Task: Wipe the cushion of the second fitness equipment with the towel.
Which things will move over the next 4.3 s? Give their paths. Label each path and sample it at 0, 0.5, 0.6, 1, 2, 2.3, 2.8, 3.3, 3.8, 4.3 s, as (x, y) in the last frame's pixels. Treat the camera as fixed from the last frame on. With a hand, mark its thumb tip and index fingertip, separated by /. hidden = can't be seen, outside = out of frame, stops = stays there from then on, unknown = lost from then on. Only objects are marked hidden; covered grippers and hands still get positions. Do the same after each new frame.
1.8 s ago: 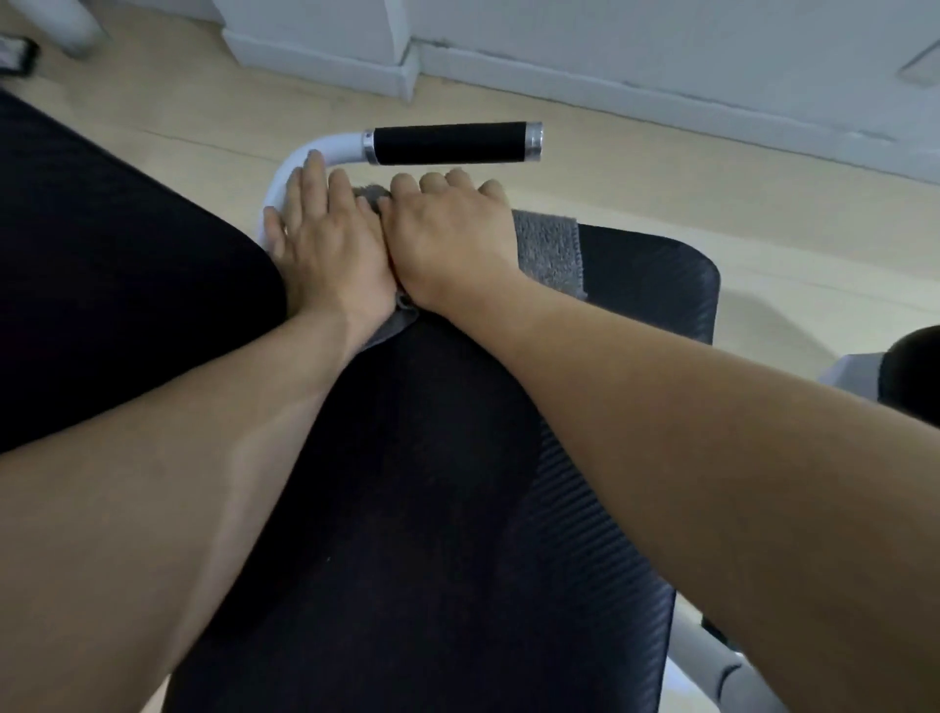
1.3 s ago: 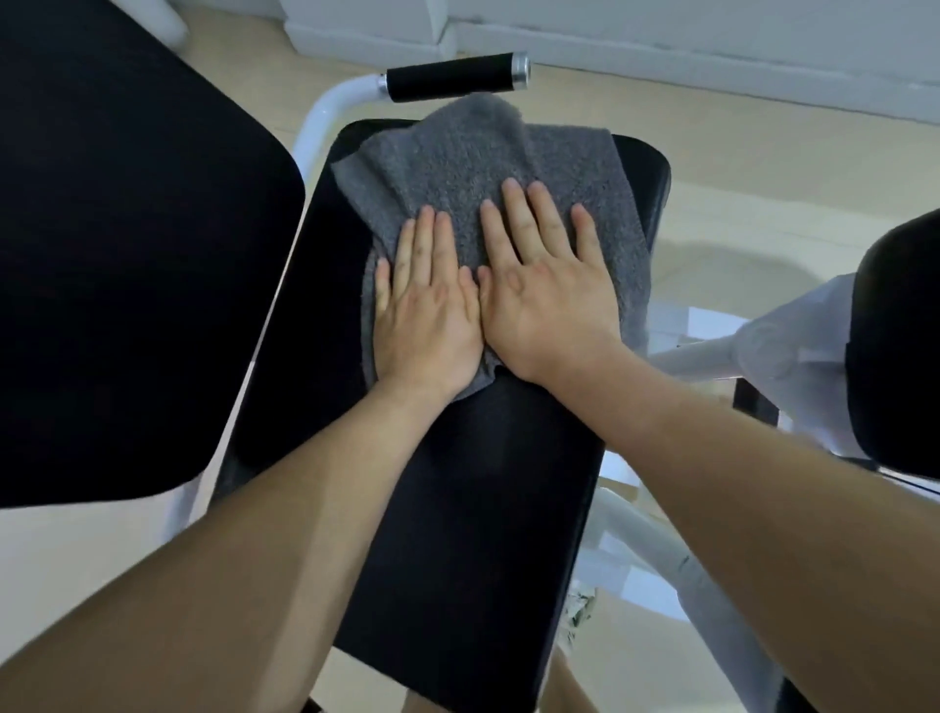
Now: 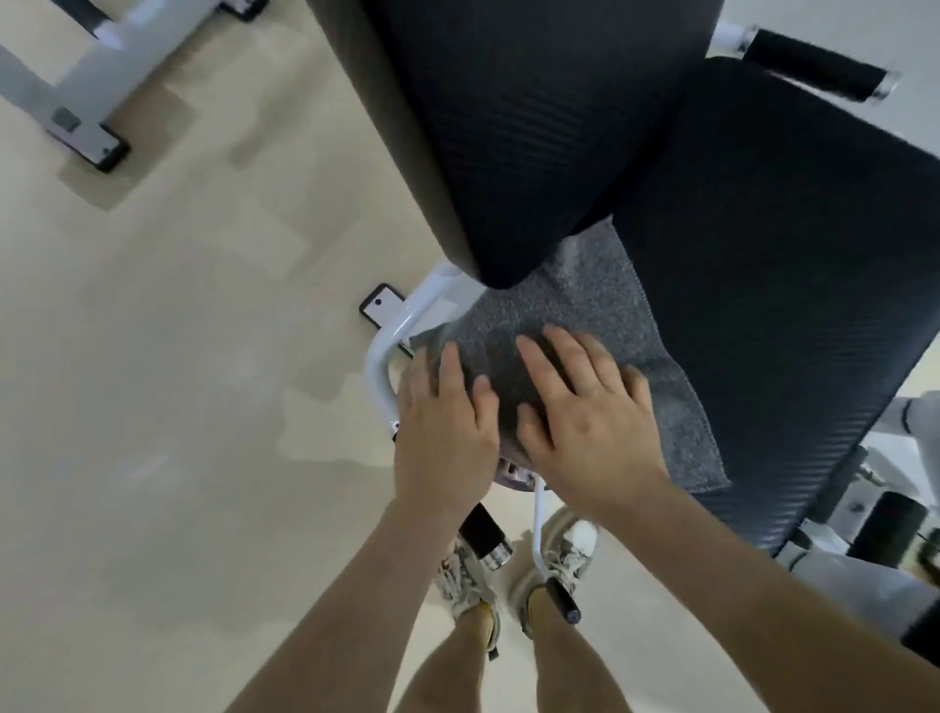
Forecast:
gray towel: (566, 353) (538, 341) (528, 343) (553, 394) (619, 357) (687, 273) (734, 162) (705, 171) (808, 168) (924, 248)
left hand: (482, 380)/(452, 339) (459, 289)/(475, 299) (446, 317)/(476, 317) (506, 429)/(473, 410) (613, 366)/(549, 323) (680, 289)/(632, 238) (721, 158)/(669, 122) (719, 78)/(680, 70) (880, 106)/(823, 146) outside
right hand: (524, 407)/(527, 350) (465, 310)/(474, 304) (458, 320)/(463, 308) (530, 444)/(502, 377) (621, 343)/(618, 274) (689, 249)/(681, 191) (695, 100)/(668, 88) (692, 52)/(697, 89) (886, 118)/(847, 168) outside

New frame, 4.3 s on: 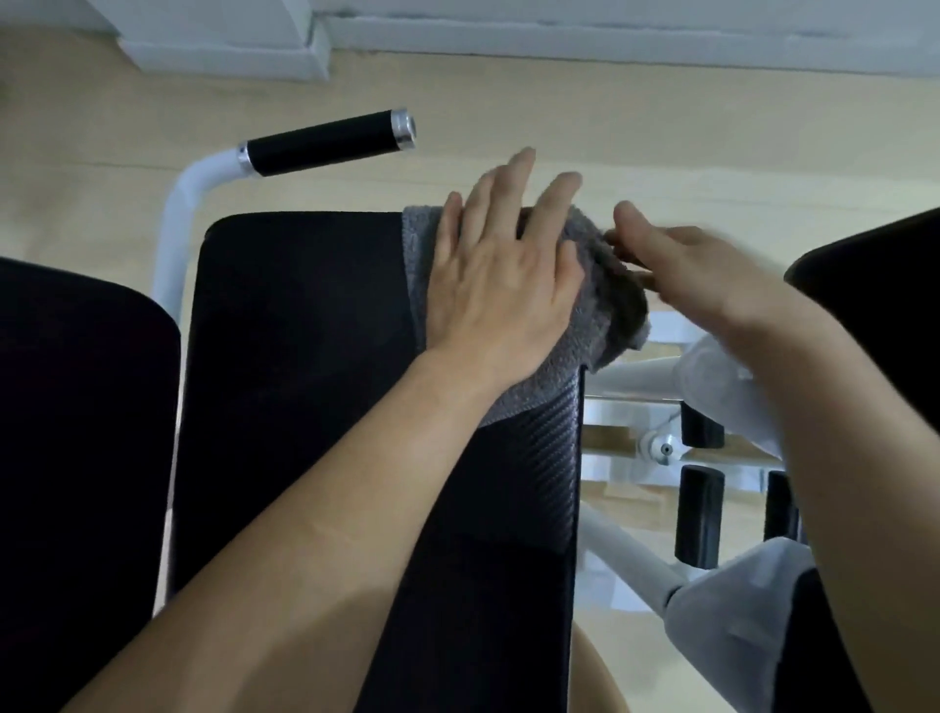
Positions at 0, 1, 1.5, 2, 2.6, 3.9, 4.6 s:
gray towel: (529, 309) (539, 431) outside outside outside outside outside
left hand: (561, 246)/(556, 184) (593, 454)/(598, 417) outside/(575, 706) outside outside outside outside
right hand: (594, 214)/(577, 276) (581, 465)/(545, 453) outside/(526, 705) outside outside outside outside

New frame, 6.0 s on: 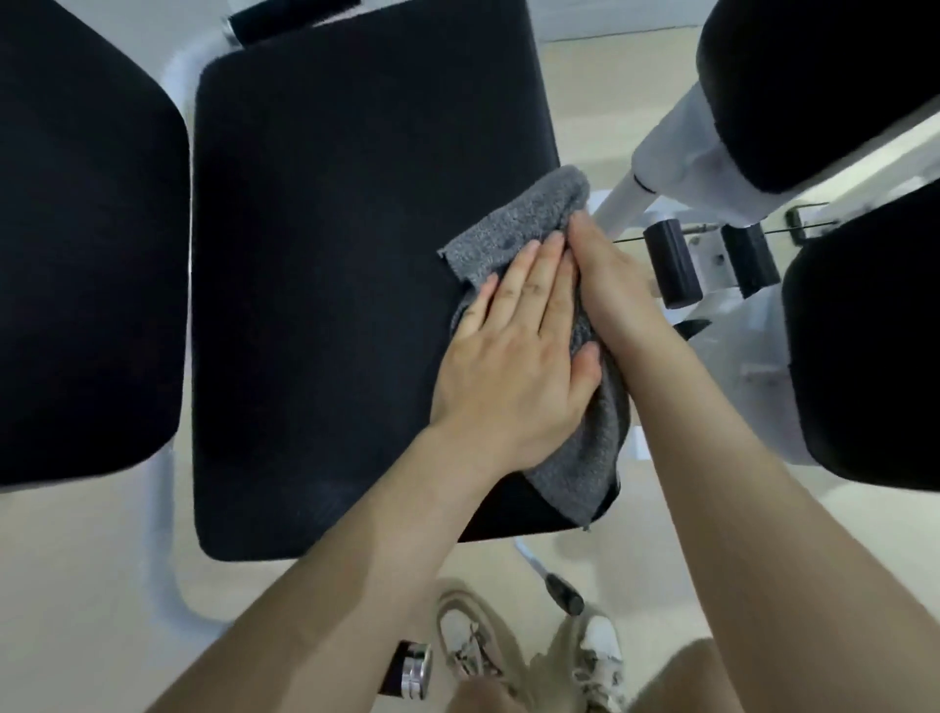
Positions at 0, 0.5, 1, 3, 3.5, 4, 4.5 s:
gray towel: hidden hidden (399, 90) (281, 77) (307, 113) (309, 139) (301, 312)

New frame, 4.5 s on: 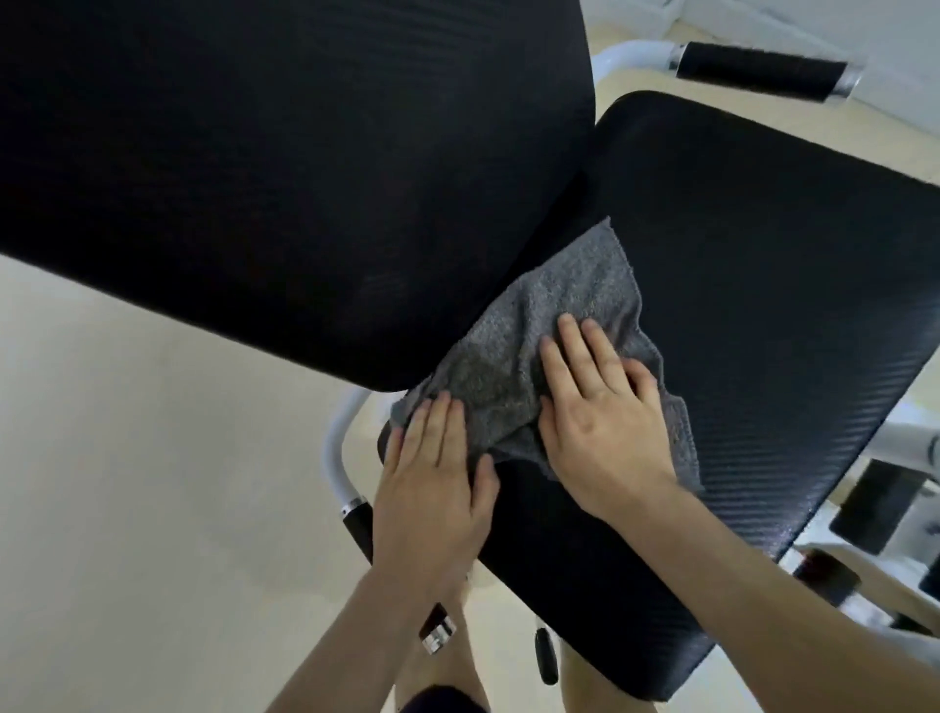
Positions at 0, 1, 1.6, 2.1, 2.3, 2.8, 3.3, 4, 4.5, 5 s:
gray towel: (551, 368) (532, 309) (565, 259) (579, 288) (506, 376) (537, 535) (619, 530) (660, 393) (641, 431) (592, 535)
left hand: (474, 452)/(457, 401) (441, 362)/(440, 370) (551, 361)/(511, 311) (486, 389)/(477, 340) (374, 445)/(378, 444) (420, 574)/(411, 594) (576, 548)/(576, 470) (577, 380)/(557, 316) (446, 450)/(468, 425) (426, 579)/(425, 551)
right hand: (548, 398)/(556, 344) (533, 264)/(555, 213) (561, 220)/(572, 171) (544, 301)/(558, 243) (463, 400)/(483, 337) (562, 619)/(597, 552) (676, 528)/(789, 530) (721, 356)/(785, 270) (577, 553)/(563, 528) (570, 675)/(587, 661)

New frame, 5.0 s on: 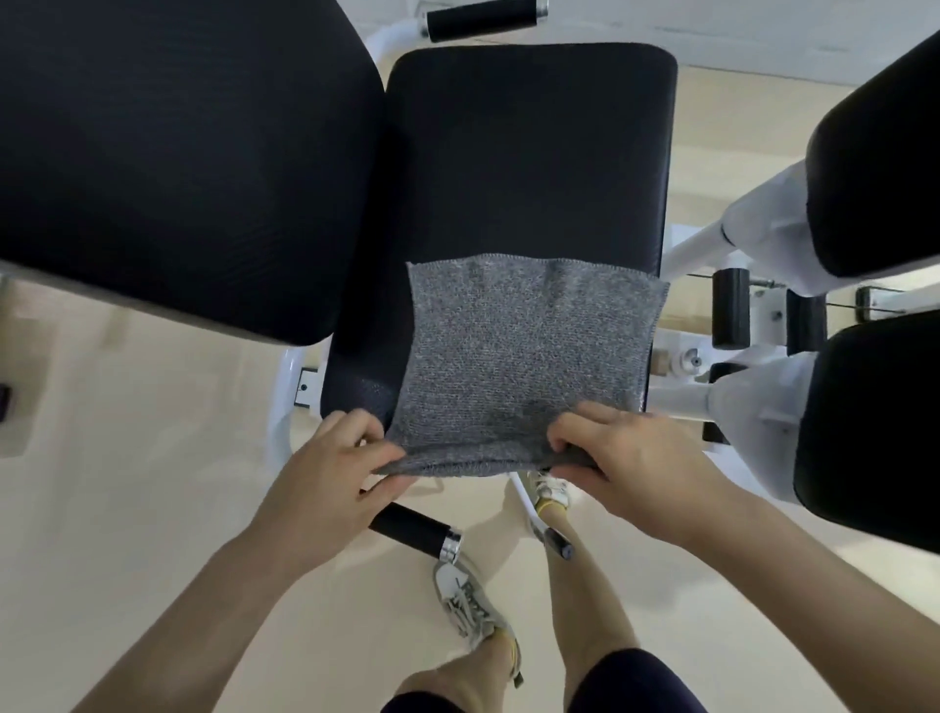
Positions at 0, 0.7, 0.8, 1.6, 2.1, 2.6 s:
gray towel: (521, 365) (537, 352) (539, 343) (516, 348) (301, 465) (323, 527)
left hand: (411, 478)/(403, 468) (446, 293)/(436, 314) (436, 259)/(418, 313) (391, 345)/(397, 319) (124, 502)/(139, 464) (289, 667)/(323, 623)
right hand: (555, 474)/(559, 450) (637, 306)/(646, 323) (651, 276)/(652, 302) (583, 282)/(578, 275) (426, 468)/(422, 464) (379, 501)/(387, 480)

